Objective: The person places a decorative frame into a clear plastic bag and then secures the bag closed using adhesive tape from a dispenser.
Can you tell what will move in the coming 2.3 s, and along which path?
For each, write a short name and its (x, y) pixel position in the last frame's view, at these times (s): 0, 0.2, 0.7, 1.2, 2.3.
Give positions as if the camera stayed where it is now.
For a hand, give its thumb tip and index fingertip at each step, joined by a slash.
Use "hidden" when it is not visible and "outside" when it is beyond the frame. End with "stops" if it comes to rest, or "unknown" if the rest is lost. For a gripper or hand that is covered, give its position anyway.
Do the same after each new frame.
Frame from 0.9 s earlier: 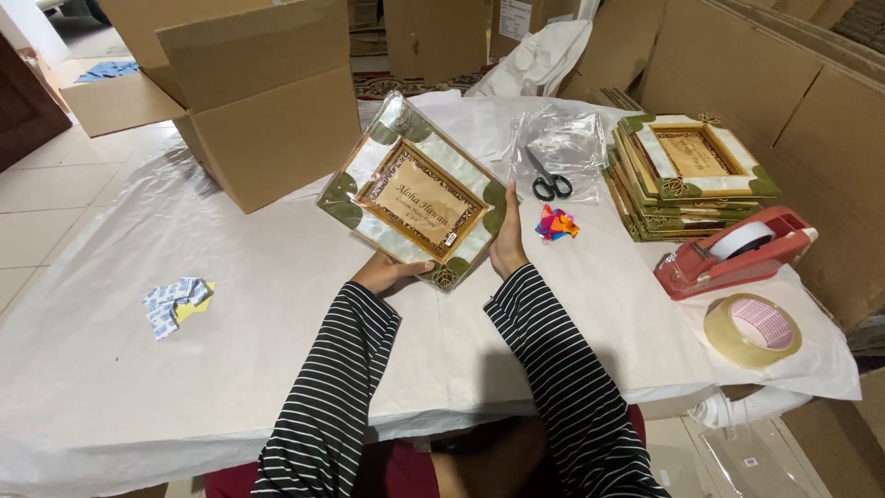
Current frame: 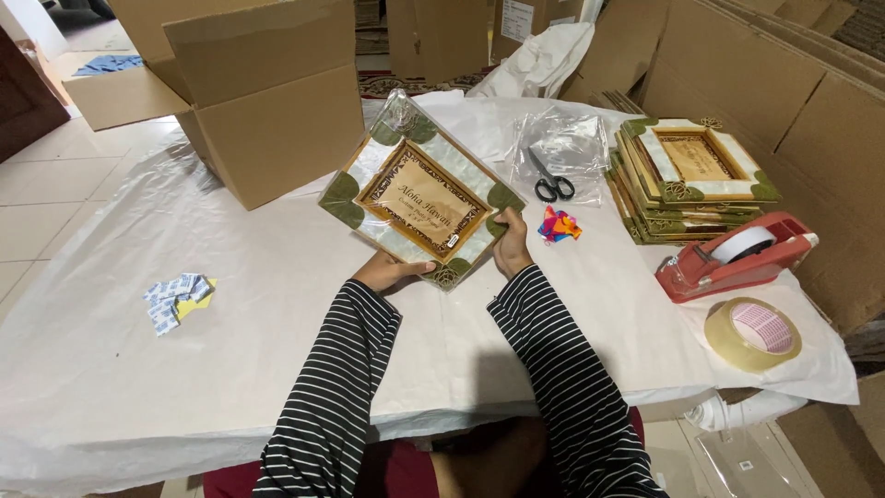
right hand: (498, 221)/(497, 208) (496, 221)/(497, 207) (487, 213)/(493, 200) (475, 206)/(486, 184) (474, 203)/(483, 188)

